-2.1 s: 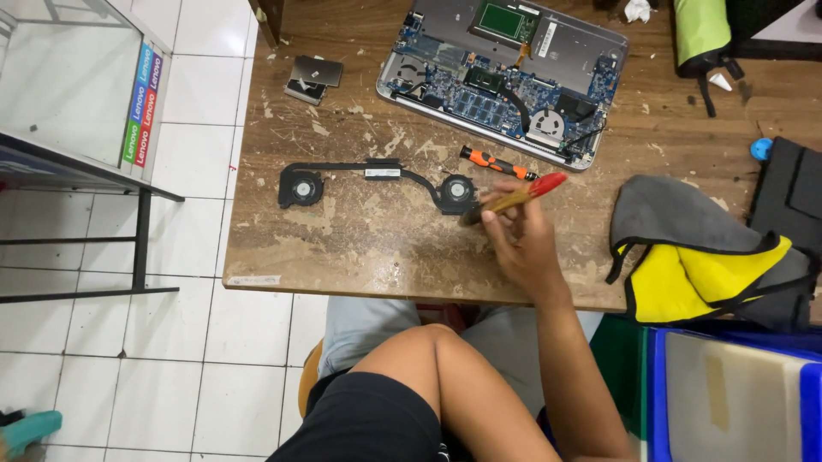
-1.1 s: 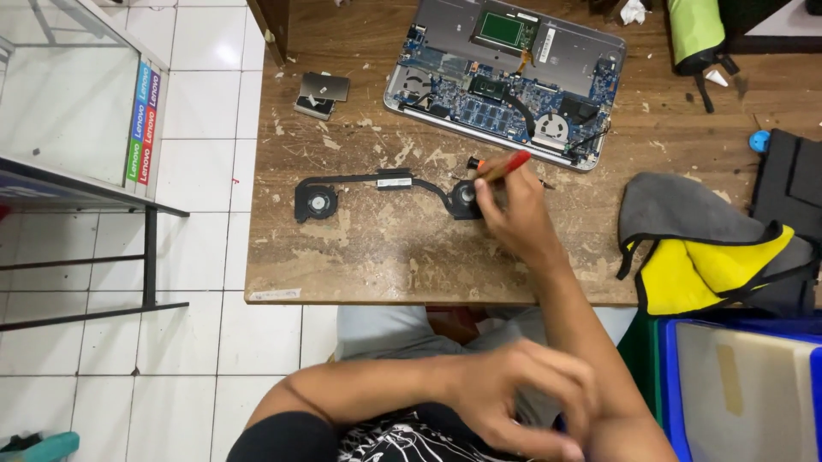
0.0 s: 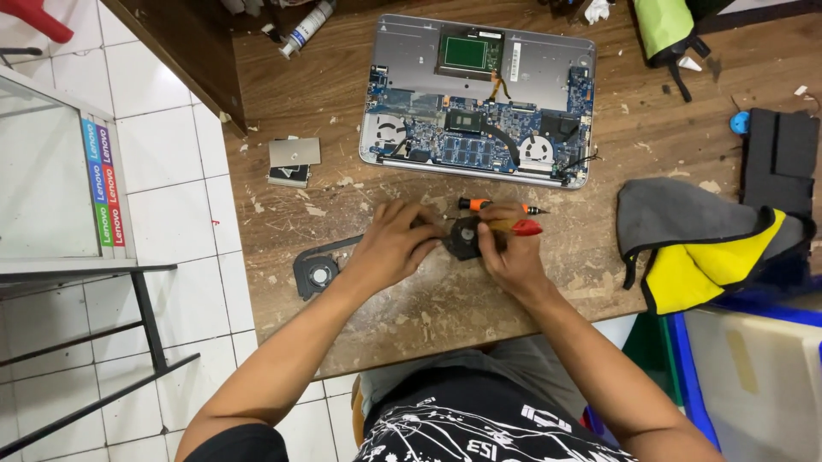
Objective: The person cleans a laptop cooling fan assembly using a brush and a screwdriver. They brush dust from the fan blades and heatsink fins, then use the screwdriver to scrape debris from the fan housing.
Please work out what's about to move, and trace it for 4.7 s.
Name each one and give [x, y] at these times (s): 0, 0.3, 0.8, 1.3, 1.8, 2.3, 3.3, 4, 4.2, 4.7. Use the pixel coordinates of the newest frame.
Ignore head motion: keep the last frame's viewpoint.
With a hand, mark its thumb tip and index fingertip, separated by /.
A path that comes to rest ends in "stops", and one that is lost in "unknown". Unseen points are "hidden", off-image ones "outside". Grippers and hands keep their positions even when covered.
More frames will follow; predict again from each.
dual-fan laptop cooling assembly with heat pipe: [390, 239] [391, 238] [388, 241] [389, 242] [393, 241] [411, 238] [403, 242] [407, 245] [405, 240] [414, 235]
wooden brush with red-tipped handle: [506, 227] [504, 225] [499, 230] [489, 237] [486, 238] [496, 224] [490, 218] [493, 171] [502, 166] [507, 202]
left hand: [440, 245]/[439, 238] [444, 242]/[442, 236] [440, 239]/[439, 235] [439, 239]/[436, 237] [439, 239]/[433, 238] [449, 234]/[439, 227] [450, 234]/[442, 227] [450, 240]/[449, 232] [447, 230]/[438, 229] [453, 233]/[446, 228]
right hand: [480, 223]/[483, 223] [479, 222]/[482, 220] [475, 229]/[478, 223] [468, 239]/[472, 230] [467, 240]/[473, 239] [478, 230]/[479, 228] [472, 219]/[473, 218] [479, 183]/[488, 185] [481, 180]/[484, 178] [482, 212]/[487, 210]

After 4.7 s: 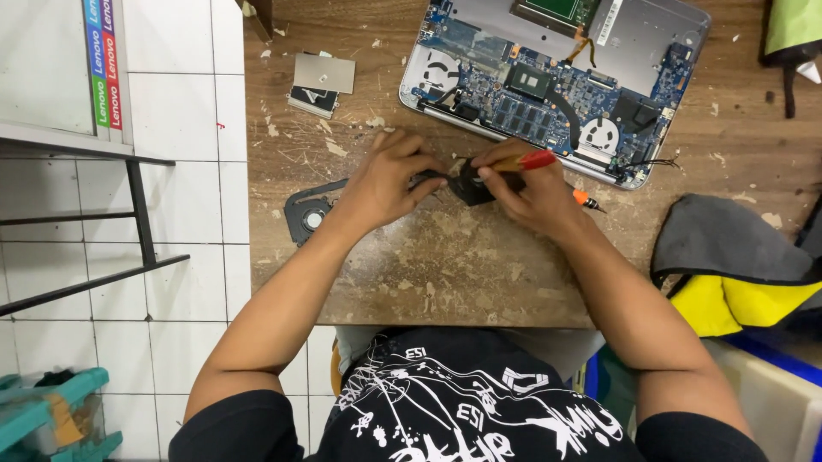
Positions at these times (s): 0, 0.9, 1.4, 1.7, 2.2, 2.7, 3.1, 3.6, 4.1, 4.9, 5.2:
dual-fan laptop cooling assembly with heat pipe: [390, 178] [391, 178] [391, 177] [390, 177] [389, 175] [388, 175] [389, 177] [389, 177] [388, 187] [414, 224] [425, 236]
wooden brush with red-tipped handle: [511, 164] [510, 165] [520, 169] [519, 175] [510, 176] [503, 180] [511, 170] [531, 166] [546, 160] [576, 178] [571, 170]
left hand: [443, 186]/[437, 178] [442, 183]/[440, 174] [439, 184]/[437, 175] [439, 184]/[437, 175] [438, 184]/[436, 175] [439, 182]/[435, 173] [439, 184]/[437, 175] [438, 185]/[436, 175] [445, 190]/[436, 177] [456, 178]/[464, 198] [456, 175]/[474, 202]
right hand: [481, 169]/[487, 168] [486, 172]/[490, 188] [494, 170]/[494, 178] [491, 170]/[490, 181] [488, 186]/[496, 194] [480, 171]/[481, 170] [483, 175]/[478, 180] [500, 171]/[510, 193] [511, 155]/[509, 169] [513, 156]/[503, 145] [503, 151]/[508, 163]

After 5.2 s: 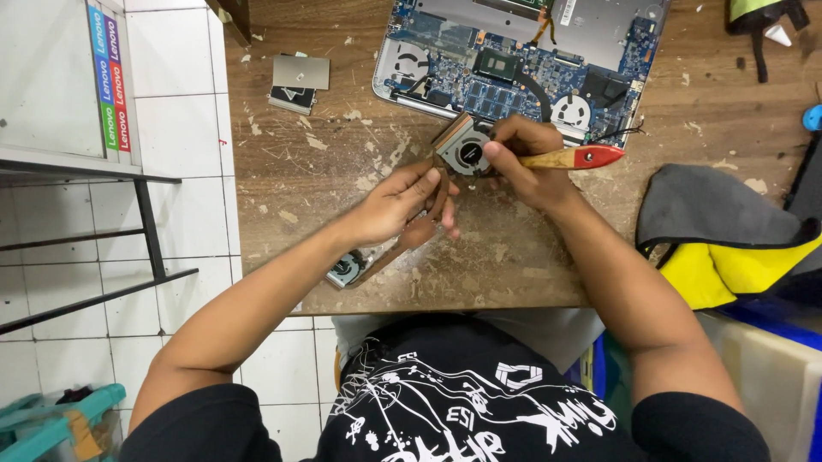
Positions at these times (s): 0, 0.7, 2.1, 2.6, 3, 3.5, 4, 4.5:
dual-fan laptop cooling assembly with heat pipe: [414, 231] [412, 231] [380, 219] stops
wooden brush with red-tipped handle: [552, 159] [536, 152] [472, 165] [458, 170] [464, 171] [463, 186] [462, 176] [475, 164]
left hand: [437, 170]/[457, 195] [440, 183]/[454, 192] [427, 235]/[432, 233] [429, 237]/[430, 236] [438, 226]/[431, 236] stops
right hand: [484, 145]/[491, 156] [475, 147]/[489, 160] [446, 186]/[453, 185] [442, 190]/[457, 192] [450, 180]/[462, 182] [451, 182]/[454, 180] [450, 191]/[458, 194] [454, 177]/[467, 188]

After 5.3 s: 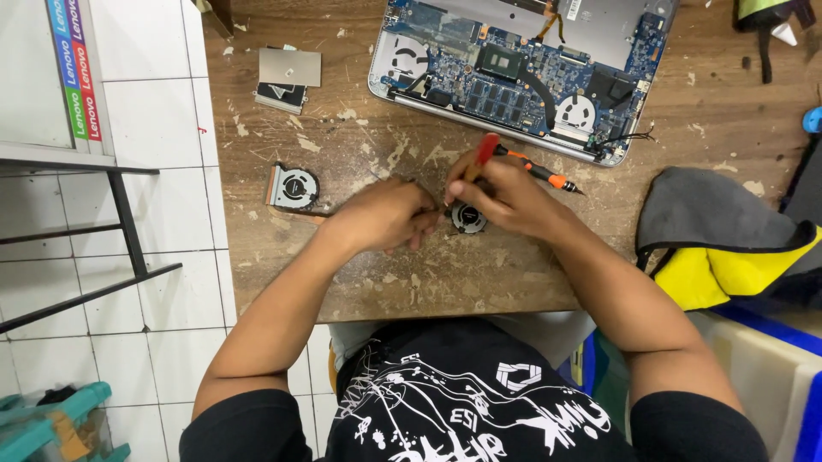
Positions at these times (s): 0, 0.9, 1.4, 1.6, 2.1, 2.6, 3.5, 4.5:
dual-fan laptop cooling assembly with heat pipe: [375, 219] [379, 219] [376, 219] [377, 219] [377, 219] [377, 220] [381, 200] [379, 199]
left hand: [437, 224]/[430, 235] [438, 221]/[431, 235] [437, 220]/[430, 234] [438, 219]/[430, 233] [437, 221]/[429, 234] [427, 235]/[419, 229] [430, 206]/[423, 200] [428, 204]/[422, 197]

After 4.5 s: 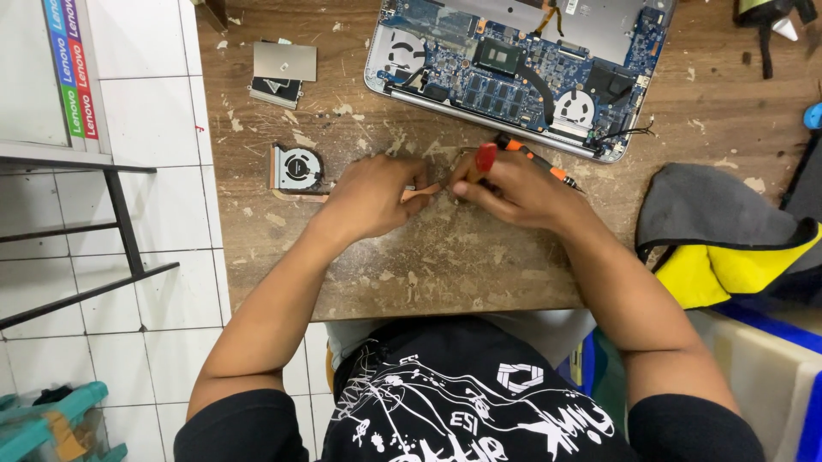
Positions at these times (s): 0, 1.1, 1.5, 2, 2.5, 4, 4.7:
wooden brush with red-tipped handle: [477, 171] [486, 152] [486, 154] [497, 136] [493, 134] [505, 132] [521, 111]
right hand: [456, 187]/[450, 185] [464, 153]/[467, 155] [462, 156]/[464, 160] [476, 139]/[479, 143] [474, 141]/[501, 158] [475, 166]/[488, 170] [510, 115]/[516, 136]

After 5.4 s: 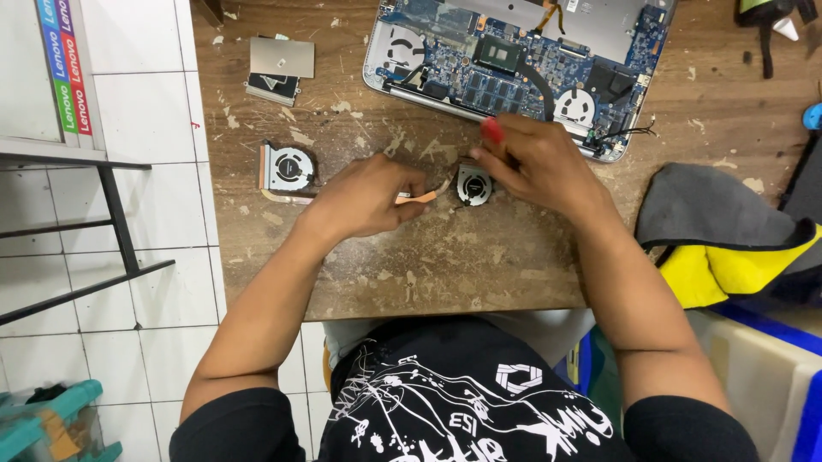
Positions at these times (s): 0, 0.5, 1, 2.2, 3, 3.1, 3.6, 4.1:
wooden brush with red-tipped handle: [497, 146] [507, 148] [491, 166] [493, 146] [469, 175] [461, 188] [512, 141] [526, 132]
right hand: [473, 155]/[496, 162] [473, 168]/[482, 165] [455, 177]/[457, 170] [461, 152]/[462, 149] [430, 188]/[431, 183] [425, 203]/[427, 197] [463, 150]/[469, 146] [477, 132]/[482, 130]

